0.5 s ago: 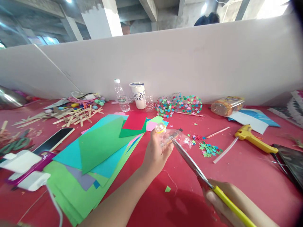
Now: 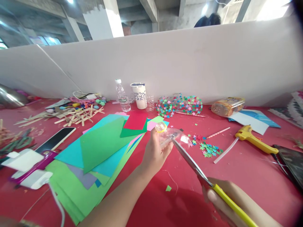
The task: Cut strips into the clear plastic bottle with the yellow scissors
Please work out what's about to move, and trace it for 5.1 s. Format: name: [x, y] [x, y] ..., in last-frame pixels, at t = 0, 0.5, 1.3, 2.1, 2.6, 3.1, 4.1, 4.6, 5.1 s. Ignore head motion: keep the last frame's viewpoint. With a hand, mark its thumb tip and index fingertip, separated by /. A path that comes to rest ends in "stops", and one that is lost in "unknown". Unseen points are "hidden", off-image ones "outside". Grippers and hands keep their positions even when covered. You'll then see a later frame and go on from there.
clear plastic bottle top: [171, 137] [174, 139] [173, 138] [168, 138] [168, 139] [164, 139] [165, 140] [166, 140] [164, 142]
yellow-handled scissors: [211, 183] [213, 184] [210, 181] [202, 164] [199, 157] [189, 164] [199, 171] [198, 172] [197, 175]
left hand: [173, 144]/[162, 128] [175, 148]/[163, 129] [175, 145]/[166, 131] [167, 136]/[162, 130] [164, 139]/[158, 126] [160, 135]/[154, 128] [165, 136]/[156, 128] [161, 131]/[158, 128] [161, 133]/[156, 130]
right hand: [201, 190]/[210, 206] [205, 186]/[221, 208] [206, 188]/[205, 197] unknown

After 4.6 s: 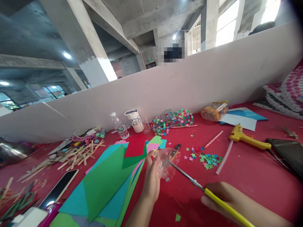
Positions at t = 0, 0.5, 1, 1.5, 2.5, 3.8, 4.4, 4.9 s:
yellow-handled scissors: [204, 190] [203, 193] [203, 195] [203, 196] [203, 197] [204, 200] [206, 202] [206, 202]
left hand: [159, 155]/[156, 151] [160, 155]/[155, 152] [159, 156]/[153, 152] [157, 155]/[151, 153] [158, 155]/[151, 152] [158, 155]/[150, 148] [160, 159]/[151, 149] [160, 158]/[149, 148]
right hand: [197, 197]/[211, 212] [197, 203]/[213, 218] [203, 209]/[207, 217] [204, 213]/[206, 217] [200, 209]/[208, 219] [200, 214]/[209, 226] [199, 211]/outside [200, 213]/[211, 226]

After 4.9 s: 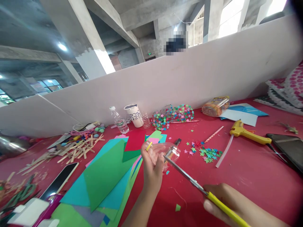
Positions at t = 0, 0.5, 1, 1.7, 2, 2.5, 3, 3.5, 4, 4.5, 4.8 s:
clear plastic bottle top: [164, 154] [166, 154] [168, 155] [168, 156] [169, 156] [168, 156] [168, 155] [167, 155] [160, 152] [164, 157] [157, 153]
left hand: [161, 151]/[150, 141] [162, 155]/[149, 142] [167, 160]/[152, 143] [168, 160]/[152, 144] [169, 160]/[153, 144] [168, 160]/[152, 144] [169, 160]/[153, 144] [169, 160]/[154, 143] [159, 149]/[150, 141] [160, 152]/[161, 146] [150, 148]/[155, 145]
right hand: [200, 204]/[210, 215] [201, 202]/[211, 216] [201, 202]/[211, 216] [200, 199]/[220, 222] [198, 206]/[218, 218] [201, 203]/[215, 220] [201, 204]/[216, 220] [197, 199]/[213, 218] [200, 196]/[216, 214] [200, 202]/[209, 212] [199, 204]/[206, 203]

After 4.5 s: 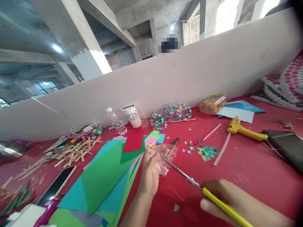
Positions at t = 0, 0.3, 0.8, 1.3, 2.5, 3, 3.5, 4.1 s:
clear plastic bottle top: [162, 157] [155, 154] [161, 158] [162, 157] [162, 158] [163, 158] [161, 157] [164, 155]
yellow-handled scissors: [202, 189] [203, 187] [207, 181] [205, 185] [204, 188] [205, 188] [205, 191] [207, 195]
left hand: [158, 152]/[159, 147] [148, 149]/[153, 145] [155, 153]/[157, 146] [158, 150]/[156, 145] [159, 151]/[158, 147] [162, 152]/[158, 148] [159, 151]/[157, 147] [160, 154]/[152, 145]
right hand: [198, 201]/[208, 211] [197, 203]/[205, 201] [203, 190]/[220, 205] [199, 195]/[209, 205] [197, 196]/[207, 208] [197, 195]/[207, 209] [195, 199]/[205, 211] [197, 199]/[211, 215]

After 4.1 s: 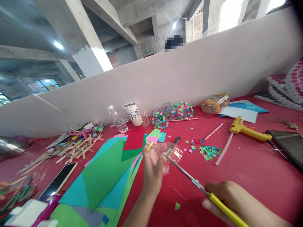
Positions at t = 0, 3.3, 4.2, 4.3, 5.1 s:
clear plastic bottle top: [165, 154] [171, 156] [157, 151] [158, 151] [164, 155]
yellow-handled scissors: [209, 194] [205, 187] [207, 182] stops
left hand: [161, 152]/[153, 143] [174, 160]/[161, 146] [151, 147]/[152, 143] [152, 148]/[153, 143] [160, 153]/[160, 146]
right hand: [198, 199]/[212, 215] [201, 193]/[210, 214] [202, 194]/[211, 203] [202, 195]/[210, 204] [202, 188]/[224, 204]

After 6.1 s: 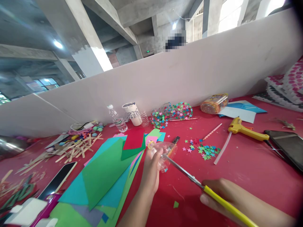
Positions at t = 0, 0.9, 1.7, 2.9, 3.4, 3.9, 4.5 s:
left hand: [162, 147]/[160, 147] [162, 149]/[157, 144] [162, 150]/[156, 143] [168, 157]/[155, 142] [167, 156]/[155, 143] [166, 157]/[155, 144] [167, 159]/[155, 144]
right hand: [198, 197]/[204, 208] [193, 199]/[207, 215] [192, 199]/[205, 215] unknown

